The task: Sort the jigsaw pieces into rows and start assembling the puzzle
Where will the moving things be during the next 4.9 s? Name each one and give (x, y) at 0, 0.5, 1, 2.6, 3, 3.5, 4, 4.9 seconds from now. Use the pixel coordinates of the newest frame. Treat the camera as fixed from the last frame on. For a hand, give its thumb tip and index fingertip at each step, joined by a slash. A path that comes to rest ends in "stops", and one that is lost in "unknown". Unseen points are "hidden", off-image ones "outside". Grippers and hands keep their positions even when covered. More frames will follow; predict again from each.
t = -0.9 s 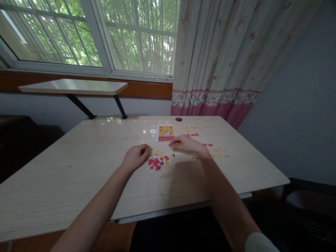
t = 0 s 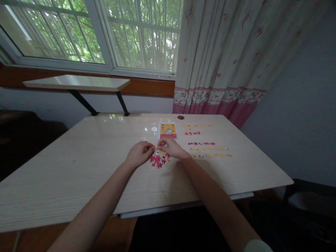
yellow jigsaw piece with red spot: (157, 148) (153, 142) (163, 130) (196, 128) stops
white patterned jigsaw piece: hidden hidden hidden (157, 153) (157, 153) (155, 148) (155, 143) (169, 132)
left hand: (154, 148)/(154, 149) (151, 143)/(151, 146) (150, 142)/(151, 146) (151, 143)/(151, 148) (154, 152)/(154, 151) (154, 149)/(154, 150) (153, 144)/(151, 146) (151, 146)/(152, 147)
right hand: (157, 147)/(158, 146) (157, 145)/(155, 141) (165, 133)/(163, 129) (197, 130)/(197, 127) (162, 144)/(162, 144) (155, 151)/(156, 148) (157, 146)/(155, 141) (171, 134)/(168, 129)

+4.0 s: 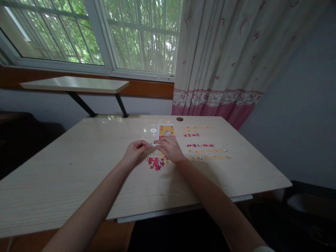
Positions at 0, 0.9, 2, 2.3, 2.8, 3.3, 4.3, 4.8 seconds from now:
white patterned jigsaw piece: (154, 145) (167, 134) (195, 166) stops
left hand: (151, 146)/(149, 148) (149, 148)/(151, 149) (149, 150)/(151, 150) (149, 150)/(151, 150) (147, 148)/(148, 148) (147, 147)/(146, 148) (151, 152)/(152, 151) (151, 154)/(153, 152)
right hand: (155, 148)/(153, 143) (169, 136)/(167, 131) (198, 166)/(196, 165) (199, 167)/(196, 164) (174, 155)/(173, 153) (154, 155)/(155, 152) stops

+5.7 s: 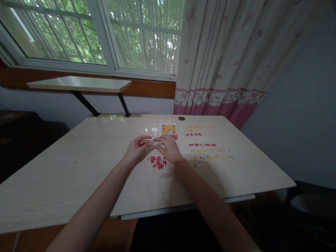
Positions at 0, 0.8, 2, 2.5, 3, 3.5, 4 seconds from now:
white jigsaw piece with dark lines: (153, 142) (165, 135) (205, 164) stops
yellow jigsaw piece: hidden hidden (163, 153) (163, 153) (162, 153) (158, 147) (153, 142)
left hand: (153, 143)/(152, 138) (148, 145)/(148, 147) (151, 147)/(150, 148) (151, 147)/(151, 148) (151, 147)/(151, 147) (154, 147)/(154, 149) (151, 143)/(151, 145)
right hand: (154, 146)/(153, 141) (165, 137)/(165, 132) (208, 166)/(206, 162) (191, 159)/(189, 157) (161, 155)/(162, 151) (160, 149)/(157, 149) (155, 143)/(155, 141)

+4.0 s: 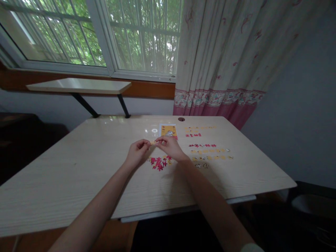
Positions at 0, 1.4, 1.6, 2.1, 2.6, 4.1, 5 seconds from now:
yellow jigsaw piece: (153, 143) (154, 142) (154, 143) (158, 137) (175, 134) (233, 149) (234, 150)
right hand: (155, 144)/(154, 142) (156, 145)/(153, 141) (156, 146)/(153, 141) (161, 140)/(159, 136) (180, 137)/(177, 132) (234, 150)/(236, 150) (174, 158)/(176, 153)

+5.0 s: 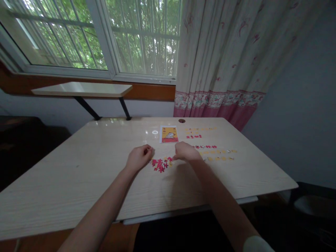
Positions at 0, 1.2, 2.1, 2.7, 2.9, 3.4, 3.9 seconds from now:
yellow and red jigsaw piece: (175, 156) (157, 149) (167, 137) (201, 131) stops
right hand: (175, 160)/(177, 155) (160, 152)/(158, 148) (170, 141)/(168, 137) (202, 130)/(203, 130) (203, 133)/(203, 133) (203, 132)/(201, 131) (160, 164)/(160, 158)

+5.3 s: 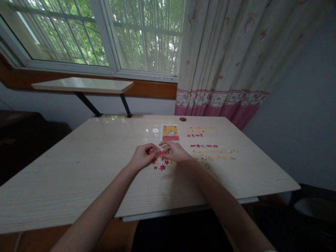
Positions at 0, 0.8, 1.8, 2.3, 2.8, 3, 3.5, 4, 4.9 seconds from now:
red jigsaw piece: (161, 148) (158, 146) (167, 138) (178, 130) (205, 133) stops
red jigsaw piece: hidden (154, 160) (154, 160) (154, 160) (154, 160) (154, 160) (154, 159) (154, 144) (157, 146)
left hand: (159, 151)/(158, 152) (156, 148)/(156, 150) (153, 145)/(153, 147) (152, 149)/(152, 150) (155, 160)/(156, 157) (154, 162)/(157, 159) (156, 161)/(156, 160) (155, 144)/(154, 143) (157, 147)/(155, 148)
right hand: (161, 156)/(159, 147) (161, 149)/(159, 145) (169, 140)/(168, 137) (179, 133)/(178, 131) (206, 134)/(207, 133) (207, 136)/(207, 135) (206, 135)/(206, 133) (161, 147)/(161, 142) (159, 150)/(159, 144)

